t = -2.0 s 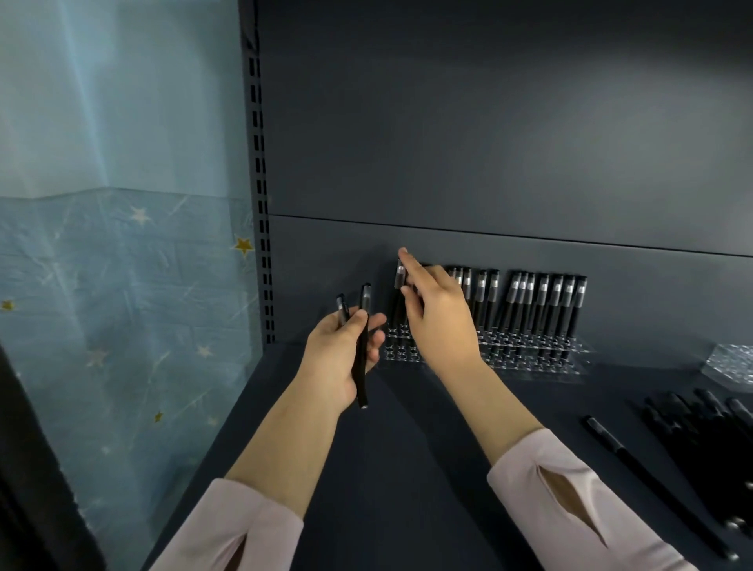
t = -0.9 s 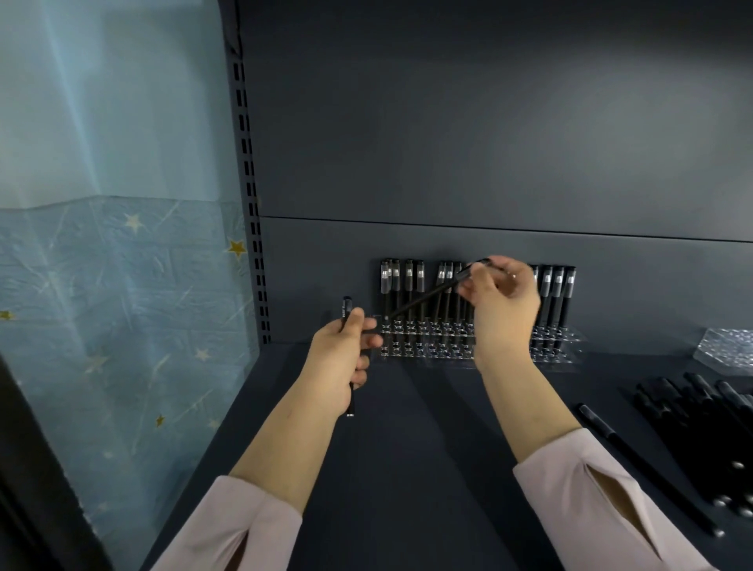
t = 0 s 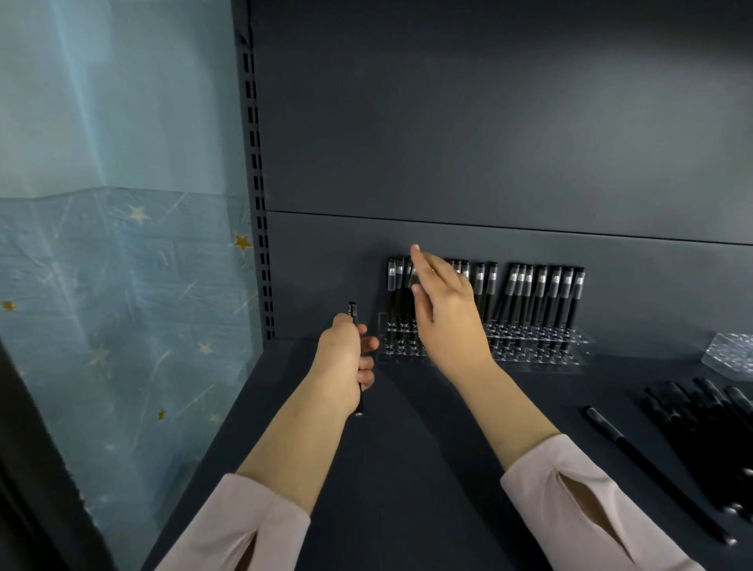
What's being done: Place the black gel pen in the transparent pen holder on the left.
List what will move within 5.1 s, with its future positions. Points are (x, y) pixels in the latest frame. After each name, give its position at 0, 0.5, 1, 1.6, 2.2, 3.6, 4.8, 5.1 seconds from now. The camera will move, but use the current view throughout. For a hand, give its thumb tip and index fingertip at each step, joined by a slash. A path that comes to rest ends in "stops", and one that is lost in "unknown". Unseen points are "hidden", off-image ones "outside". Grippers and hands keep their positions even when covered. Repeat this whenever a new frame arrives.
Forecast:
black gel pen: (355, 359) (361, 361) (362, 344) (401, 335) (440, 292) hidden hidden hidden
bunch of black gel pens: hidden hidden hidden hidden hidden (703, 456) (697, 437) (683, 445)
left hand: (350, 322)/(367, 332) (357, 328)/(373, 335) (355, 317)/(371, 321) (399, 316)/(415, 314) (377, 339)/(402, 318) (700, 437)/(639, 407) (738, 447)/(681, 440) (726, 444)/(670, 431)
right hand: (418, 286)/(416, 244) (422, 277)/(418, 243) (411, 276)/(409, 250) (421, 290)/(418, 281) (449, 257)/(456, 251) (714, 382)/(702, 372) (738, 375)/(729, 381) (733, 380)/(715, 383)

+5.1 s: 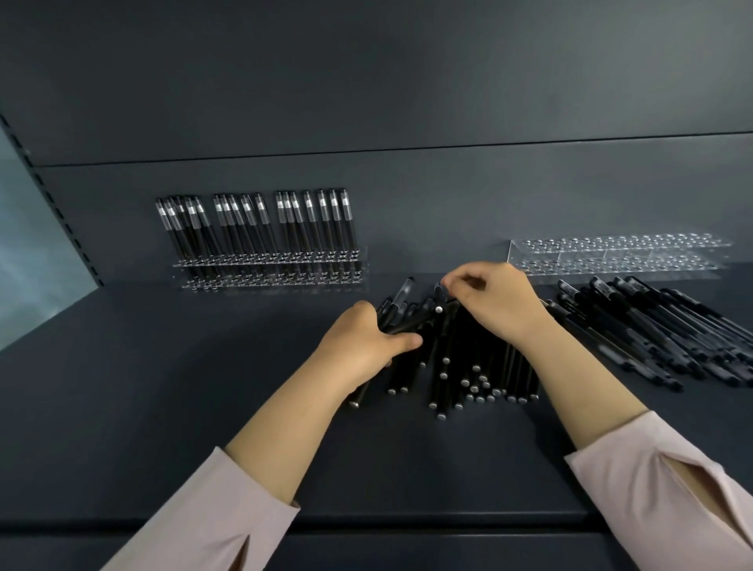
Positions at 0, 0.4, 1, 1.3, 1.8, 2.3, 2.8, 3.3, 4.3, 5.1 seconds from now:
bunch of black gel pens: (386, 339) (319, 350) (189, 316) (138, 290) (147, 290) (154, 293) (139, 285) (134, 286) (143, 291) (134, 284)
black gel pen: hidden (376, 317) (277, 226) (222, 209) (212, 214) (206, 235) (212, 240) (180, 241) (180, 241) hidden
black gel pen: hidden hidden hidden hidden hidden (169, 287) (158, 273) (155, 272) (197, 220) (195, 238)
left hand: (419, 335)/(390, 330) (364, 332)/(356, 346) (224, 290)/(229, 306) (156, 258)/(163, 266) (159, 260)/(176, 265) (164, 265)/(182, 269) (153, 251)/(171, 256) (155, 250)/(171, 256) (161, 271)/(167, 270) (152, 256)/(163, 251)
right hand: (450, 279)/(439, 284) (391, 312)/(378, 294) (310, 217)/(296, 216) (225, 182)/(223, 179) (202, 188)/(207, 168) (195, 206)/(197, 173) (201, 207)/(204, 193) (168, 225)/(162, 226) (201, 192)/(202, 180) (183, 211)/(194, 197)

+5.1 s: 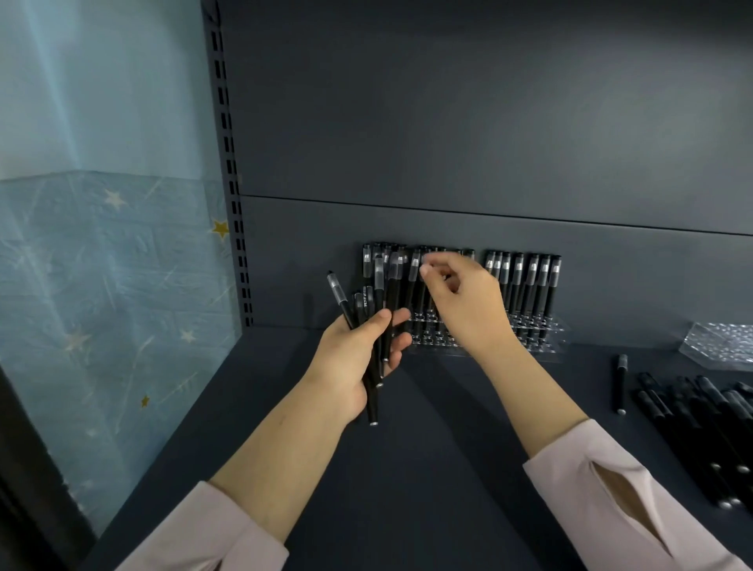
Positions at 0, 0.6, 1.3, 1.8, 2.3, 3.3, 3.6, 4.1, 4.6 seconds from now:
bunch of black gel pens: (368, 341) (375, 341) (363, 346) (367, 349) (374, 342) (382, 340) (378, 341) (379, 330) (389, 331)
black gel pen: (392, 306) (453, 283) (464, 271) (435, 294) hidden hidden hidden hidden hidden
black gel pen: hidden hidden hidden (378, 322) (403, 301) (488, 268) (462, 275) (445, 295) hidden
black gel pen: hidden hidden hidden hidden hidden hidden hidden (393, 306) (431, 301)
left hand: (390, 311)/(395, 306) (402, 315)/(405, 310) (377, 319)/(383, 318) (376, 328)/(383, 328) (396, 308)/(399, 304) (395, 321)/(402, 322) (391, 326)/(398, 334) (390, 315)/(394, 315) (410, 312)/(409, 318)
right hand: (425, 265)/(423, 250) (468, 258)/(491, 236) (467, 260)/(487, 232) (439, 273)/(438, 246) (422, 260)/(425, 241) (497, 261)/(513, 231) (470, 266)/(475, 236) (448, 269)/(449, 241) (447, 266)/(463, 247)

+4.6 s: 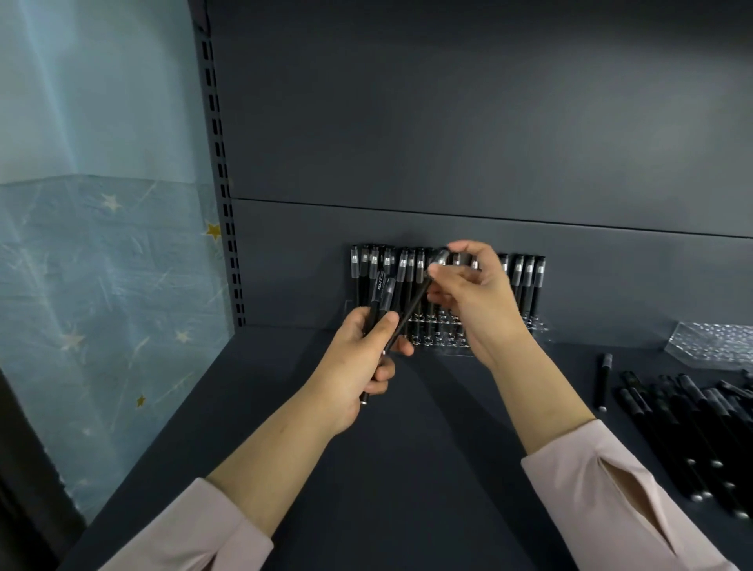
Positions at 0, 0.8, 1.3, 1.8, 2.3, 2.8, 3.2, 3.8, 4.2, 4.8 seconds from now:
bunch of black gel pens: (374, 330) (382, 329) (384, 327) (394, 318) hidden hidden hidden hidden hidden hidden
black gel pen: (415, 300) (463, 277) (448, 291) hidden hidden hidden hidden hidden hidden hidden
black gel pen: hidden hidden hidden (404, 311) (464, 282) (481, 278) (458, 299) hidden hidden hidden
black gel pen: hidden hidden hidden hidden (391, 312) (394, 316) (393, 321) (420, 309) (524, 275) (479, 291)
left hand: (394, 311)/(394, 317) (386, 323)/(392, 321) (388, 320)/(395, 320) (400, 320)/(403, 318) (393, 318)/(400, 326) (386, 318)/(406, 327) (385, 327)/(399, 333) (409, 316)/(428, 327) (427, 329)/(426, 310) (422, 329)/(424, 312)
right hand: (430, 267)/(446, 248) (464, 258)/(477, 241) (452, 268)/(455, 240) (425, 276)/(420, 272) (503, 251)/(518, 245) (492, 251)/(500, 244) (461, 269)/(465, 242) (432, 280)/(435, 272) (555, 247)/(572, 234) (485, 266)/(486, 247)

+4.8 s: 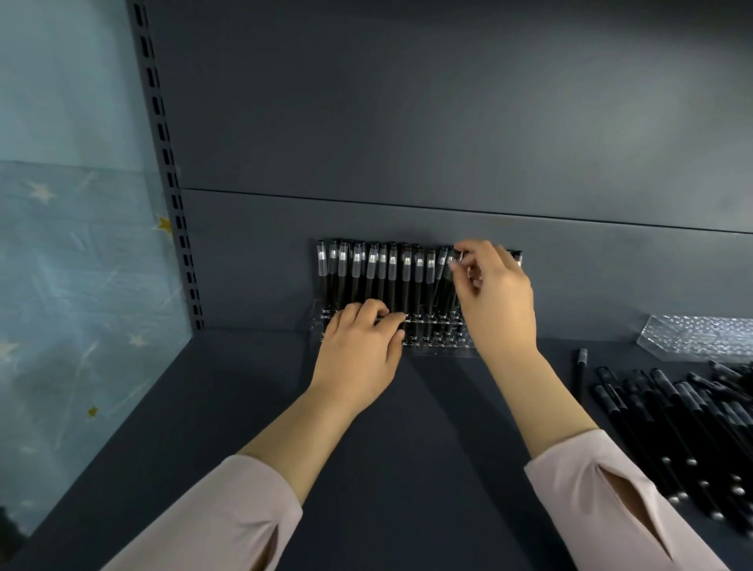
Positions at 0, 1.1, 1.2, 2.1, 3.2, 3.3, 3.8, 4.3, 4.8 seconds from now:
bunch of black gel pens: hidden (636, 437) (636, 437) (624, 437) (598, 397) (583, 401) (461, 341) (399, 349) (386, 347)
black gel pen: hidden hidden hidden hidden hidden (613, 397) (551, 305) (497, 271) (463, 293)
black gel pen: hidden hidden hidden hidden hidden hidden (485, 322) (425, 312) (422, 307)
left hand: (395, 329)/(398, 311) (558, 361)/(534, 340) (598, 377)/(557, 355) (684, 423)/(579, 391) (617, 402)/(595, 406) (624, 391)/(589, 396) (496, 323)/(497, 339) (418, 345)/(424, 330) (412, 330)/(417, 320)
right hand: (459, 262)/(461, 242) (608, 354)/(598, 327) (638, 373)/(626, 352) (678, 358)/(667, 361) (680, 361)/(668, 362) (669, 356)/(654, 346) (592, 272)/(617, 261) (514, 244)/(527, 232) (471, 265)/(468, 246)

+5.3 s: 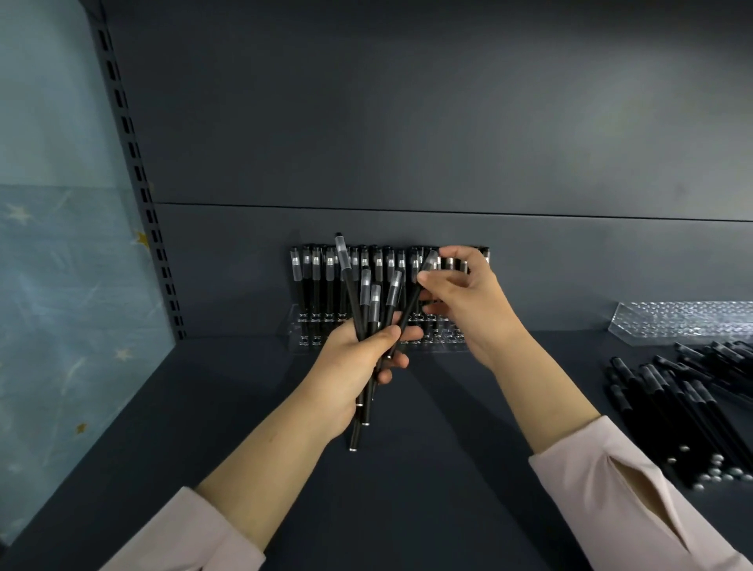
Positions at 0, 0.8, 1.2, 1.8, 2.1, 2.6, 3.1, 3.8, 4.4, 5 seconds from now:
bunch of black gel pens: (366, 339) (367, 342) (367, 340) (374, 339) (365, 332) (377, 333) (376, 333) (387, 330) (388, 332) (388, 321)
black gel pen: (412, 301) (461, 278) (446, 296) hidden hidden hidden hidden hidden hidden hidden
black gel pen: hidden (390, 314) (393, 318) (411, 312) (509, 262) (476, 272) (458, 290) hidden hidden hidden
black gel pen: hidden hidden hidden hidden hidden hidden (390, 333) (407, 324) (493, 275) (472, 290)
left hand: (397, 326)/(406, 315) (388, 328)/(393, 325) (391, 322)/(396, 318) (402, 319)/(408, 313) (391, 310)/(397, 307) (396, 325)/(407, 312) (394, 322)/(407, 324) (411, 323)/(427, 323) (404, 327)/(411, 341) (403, 324)/(418, 322)
right hand: (422, 272)/(437, 252) (463, 269)/(476, 242) (448, 282)/(452, 247) (417, 269)/(428, 259) (535, 239)/(557, 224) (485, 252)/(495, 231) (464, 262)/(466, 241) (411, 283)/(413, 266) (514, 246)/(526, 236) (483, 263)/(480, 243)

